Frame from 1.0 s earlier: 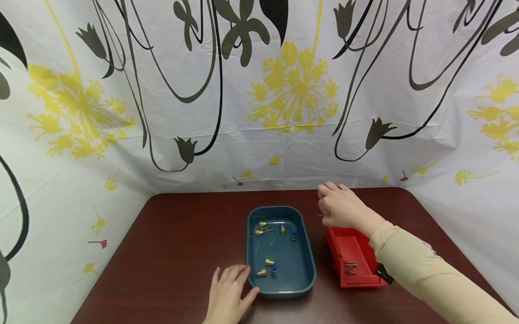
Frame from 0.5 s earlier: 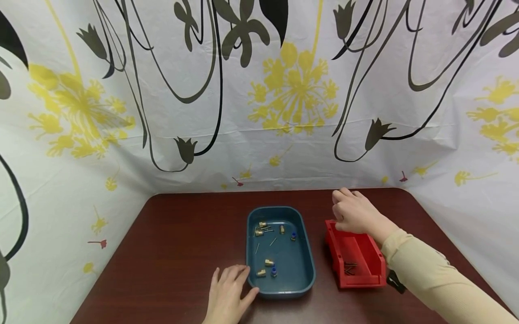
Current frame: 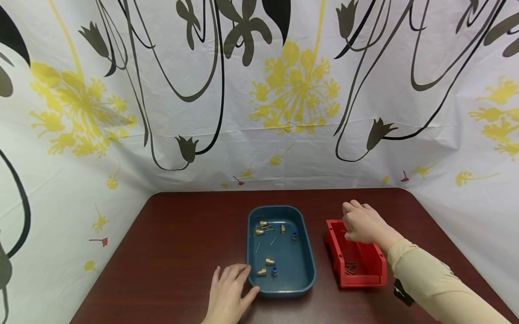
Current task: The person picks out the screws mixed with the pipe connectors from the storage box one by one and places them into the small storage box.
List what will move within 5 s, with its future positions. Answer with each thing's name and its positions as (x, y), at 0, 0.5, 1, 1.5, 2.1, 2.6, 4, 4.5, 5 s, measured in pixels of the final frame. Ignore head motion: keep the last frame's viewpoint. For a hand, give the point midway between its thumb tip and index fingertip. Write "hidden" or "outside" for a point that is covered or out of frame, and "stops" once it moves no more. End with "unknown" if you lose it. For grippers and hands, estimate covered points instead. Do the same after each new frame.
right hand: (354, 235) (355, 241) (353, 245) (354, 246) (346, 232) (324, 219) (268, 235) (271, 235) (272, 235)

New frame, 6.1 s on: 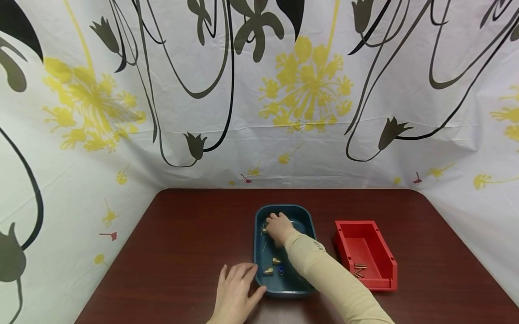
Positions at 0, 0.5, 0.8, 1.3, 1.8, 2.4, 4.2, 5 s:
right hand: (279, 238) (278, 238) (277, 239) (277, 235) (286, 228) (300, 220) (365, 232) (367, 256)

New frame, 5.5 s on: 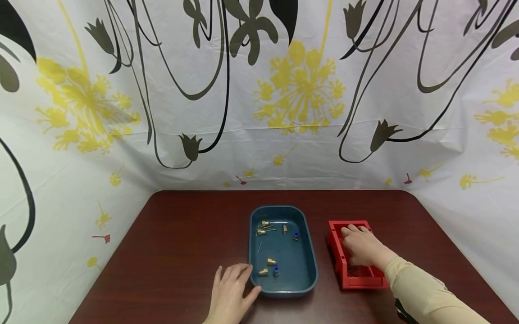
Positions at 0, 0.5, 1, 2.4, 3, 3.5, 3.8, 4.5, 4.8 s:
right hand: (356, 258) (355, 258) (360, 250) (305, 212) (270, 228) (265, 235) (265, 238) (265, 242) (265, 245)

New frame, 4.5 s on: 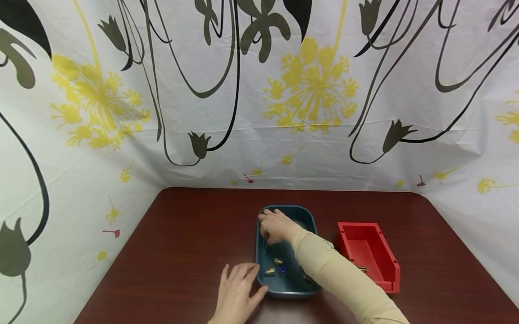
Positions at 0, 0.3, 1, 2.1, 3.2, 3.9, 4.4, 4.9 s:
thin metal screw: (266, 247) hidden hidden hidden hidden hidden hidden (314, 225)
right hand: (272, 242) (273, 245) (274, 246) (277, 246) (278, 239) (292, 229) (308, 226) (325, 224)

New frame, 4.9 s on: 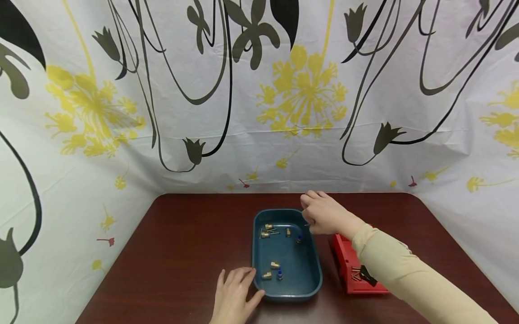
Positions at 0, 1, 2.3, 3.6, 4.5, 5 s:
thin metal screw: (307, 226) (347, 232) hidden hidden hidden hidden
right hand: (318, 225) (354, 232) (361, 254) (352, 233) (294, 223) (275, 229)

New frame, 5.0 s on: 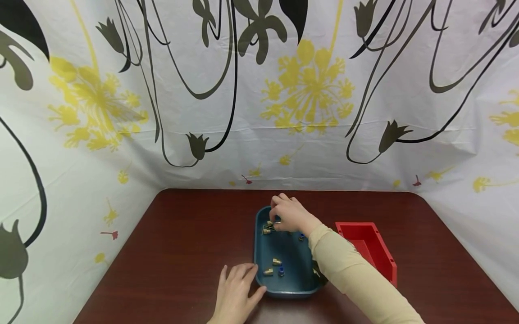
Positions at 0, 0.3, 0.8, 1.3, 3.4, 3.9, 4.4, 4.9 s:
right hand: (278, 227) (276, 233) (278, 234) (279, 234) (283, 236) (282, 233) (285, 226) (295, 220)

